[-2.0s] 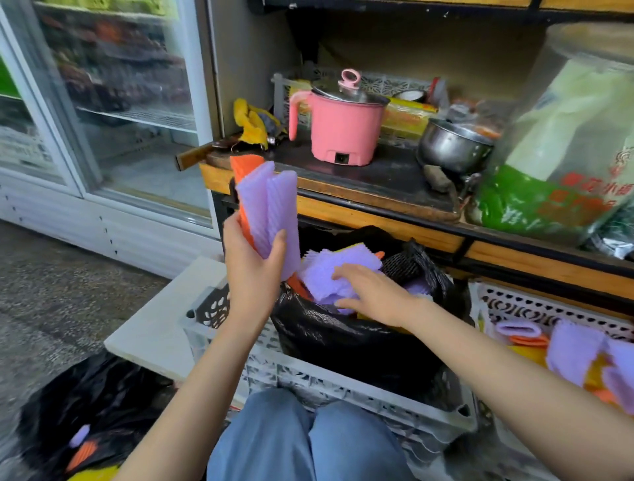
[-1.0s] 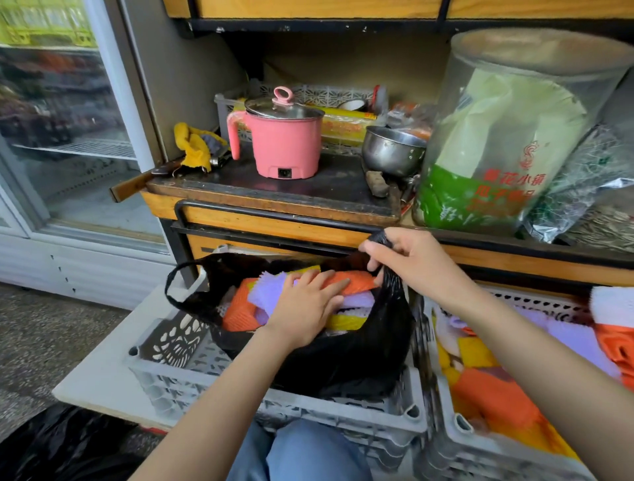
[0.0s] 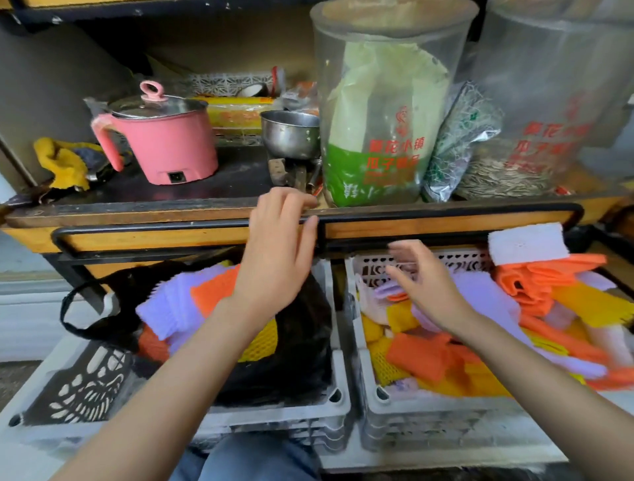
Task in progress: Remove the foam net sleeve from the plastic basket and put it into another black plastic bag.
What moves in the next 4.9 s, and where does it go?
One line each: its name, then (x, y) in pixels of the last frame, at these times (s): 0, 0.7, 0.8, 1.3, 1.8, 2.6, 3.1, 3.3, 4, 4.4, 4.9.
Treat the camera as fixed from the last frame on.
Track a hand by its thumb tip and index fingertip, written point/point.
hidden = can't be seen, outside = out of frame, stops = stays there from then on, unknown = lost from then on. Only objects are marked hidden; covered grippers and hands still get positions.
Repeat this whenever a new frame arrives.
purple, orange and yellow foam sleeve bundle: (471, 303) (443, 297) (446, 299) (471, 278) (434, 290) (371, 295) (425, 303) (419, 302) (412, 303) (427, 304) (421, 301)
left hand: (319, 217)/(319, 206) (432, 306)/(419, 286) (434, 310)/(419, 289) (447, 285)/(443, 283) (445, 303)/(419, 292) (372, 298)/(357, 290) (435, 311)/(407, 297) (423, 306)/(402, 291) (423, 304)/(400, 296) (437, 309)/(406, 300) (431, 305)/(400, 293)
right hand: (393, 269)/(394, 249) (480, 320)/(485, 301) (487, 320)/(487, 304) (523, 277)/(529, 267) (454, 310)/(442, 295) (465, 306)/(467, 291) (439, 324)/(440, 317) (465, 321)/(480, 299) (467, 307)/(462, 295) (452, 340)/(448, 324) (537, 322)/(538, 314)

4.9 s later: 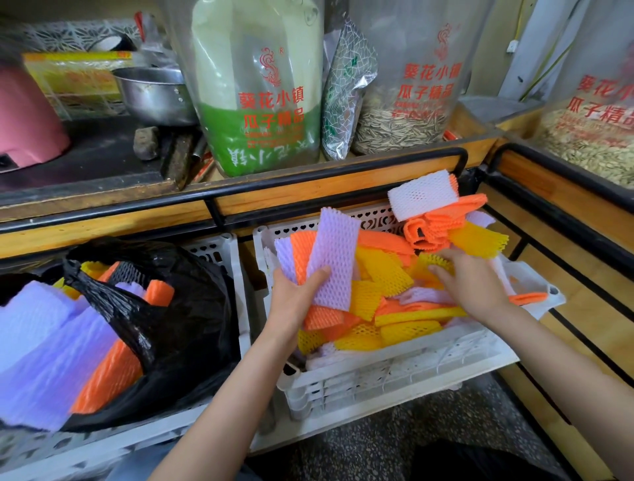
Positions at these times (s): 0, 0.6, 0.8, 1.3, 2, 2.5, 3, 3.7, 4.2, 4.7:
black plastic bag of foam sleeves: (139, 332) (139, 332) (139, 332) (139, 332) (145, 354) (91, 360) (120, 342) (58, 359) stops
purple, orange and yellow foam sleeve bundle: (319, 266) (180, 195) (52, 199) outside (55, 329) (39, 357) (11, 384) outside stops
purple and yellow foam sleeve bundle: hidden hidden hidden hidden hidden (296, 260) (296, 260) (296, 260) (317, 250) (310, 235)
left hand: (329, 268)/(304, 262) (184, 226)/(131, 213) outside outside outside outside outside (227, 284)/(229, 270) (331, 268)/(315, 233) (297, 235)/(289, 236)
right hand: (430, 265)/(432, 257) (197, 236)/(205, 220) outside/(25, 201) outside (6, 366)/outside outside outside (312, 275)/(313, 260) (352, 313)/(350, 284) (372, 266)/(369, 243)

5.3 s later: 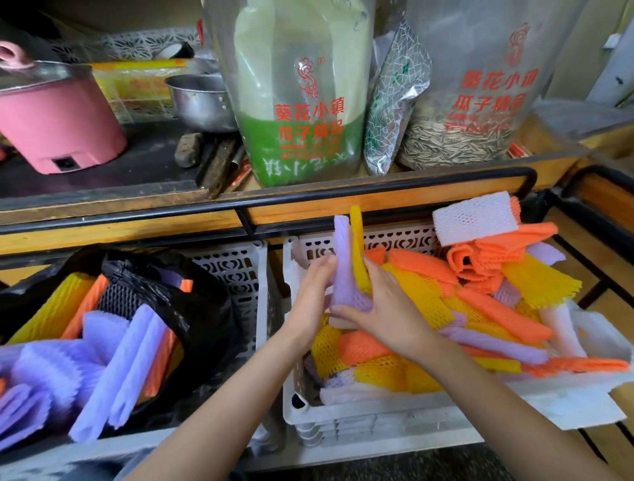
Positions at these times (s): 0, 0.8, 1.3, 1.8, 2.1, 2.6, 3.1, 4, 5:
black plastic bag of foam sleeves: (119, 337) (119, 337) (119, 337) (119, 337) (119, 337) (119, 337) (119, 337) (119, 337) (55, 369)
purple and yellow foam sleeve bundle: (350, 260) (326, 255) (245, 237) (241, 243) (249, 246) (270, 255) (160, 200) outside (119, 295)
white and purple foam net sleeves: (324, 295) (324, 295) (324, 295) (317, 294) (347, 265) (367, 298) (281, 202) (57, 317) hidden
left hand: (336, 257)/(341, 257) (314, 278)/(316, 269) (249, 252)/(239, 236) (245, 260)/(235, 244) (254, 261)/(243, 246) (270, 275)/(261, 256) (146, 240)/(151, 215) outside (139, 291)/(143, 260)
right hand: (329, 306)/(355, 248) (328, 301)/(332, 256) (318, 275)/(317, 248) (306, 296)/(309, 284) (339, 253)/(341, 249) (364, 290)/(369, 271) (275, 191)/(286, 182) (48, 301)/(41, 259) (115, 241)/(121, 260)

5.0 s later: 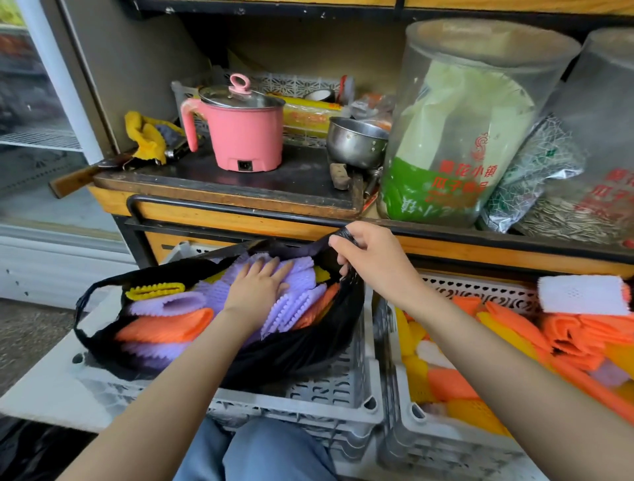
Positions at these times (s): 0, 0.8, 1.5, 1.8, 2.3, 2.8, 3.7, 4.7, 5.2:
black plastic bag of foam sleeves: (228, 322) (242, 321) (238, 331) (272, 332) (227, 334) (229, 330) (246, 319) (254, 321) (255, 324)
purple and yellow foam sleeve bundle: (267, 278) (248, 274) hidden hidden hidden hidden hidden hidden hidden
left hand: (289, 279)/(293, 254) (147, 286)/(121, 266) (207, 263)/(223, 277) (223, 285)/(245, 292) (214, 320)/(229, 334) (188, 323)/(199, 328) (178, 304)/(176, 319) (195, 297)/(201, 303) (229, 291)/(246, 296)
right hand: (333, 236)/(336, 251) (260, 260)/(272, 269) (248, 273)/(247, 292) (246, 287)/(249, 298) (218, 320)/(195, 308) (223, 323)/(217, 328) (243, 313)/(253, 324) (295, 278)/(280, 278) (234, 306)/(228, 291)

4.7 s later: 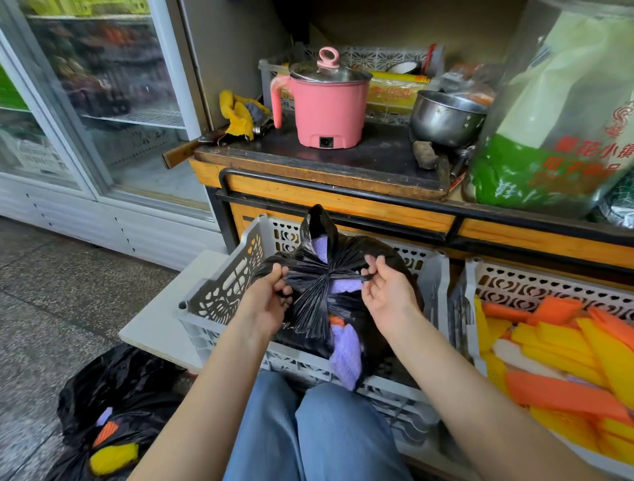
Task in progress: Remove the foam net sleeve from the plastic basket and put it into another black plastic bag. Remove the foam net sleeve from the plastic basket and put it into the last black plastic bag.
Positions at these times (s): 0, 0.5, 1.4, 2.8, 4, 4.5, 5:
black plastic bag of foam sleeves: (332, 293) (334, 295) (333, 296) (328, 284) (40, 268) outside outside
left hand: (281, 263)/(288, 269) (315, 261)/(331, 267) (307, 285)/(310, 281) (324, 272)/(320, 261) (23, 243)/(23, 235) outside outside
right hand: (376, 255)/(362, 254) (317, 276)/(311, 261) (341, 346)/(326, 295) (368, 296)/(364, 267) (179, 261)/(199, 230) (52, 440)/(53, 401) outside/(103, 460)

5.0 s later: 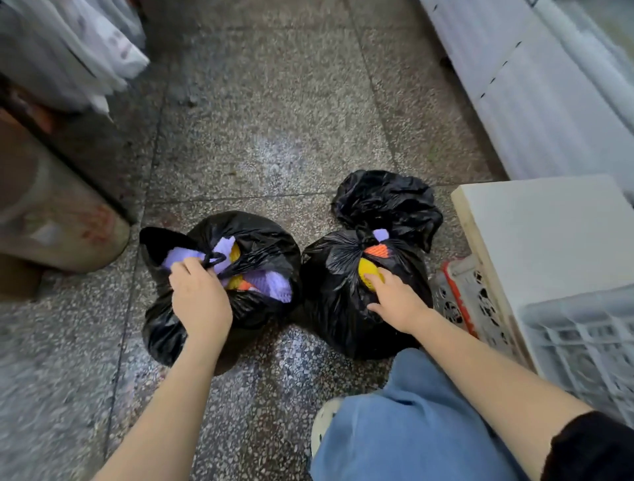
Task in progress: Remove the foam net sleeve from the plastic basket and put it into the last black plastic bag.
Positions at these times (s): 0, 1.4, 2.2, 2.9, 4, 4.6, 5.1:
empty black plastic bag: (388, 203) (381, 199) (446, 165) outside hidden hidden outside
left hand: (209, 273)/(197, 272) (348, 247)/(342, 241) (457, 191)/(449, 151) outside unknown
right hand: (366, 302)/(365, 271) (404, 200)/(406, 196) (519, 119)/(514, 113) outside unknown

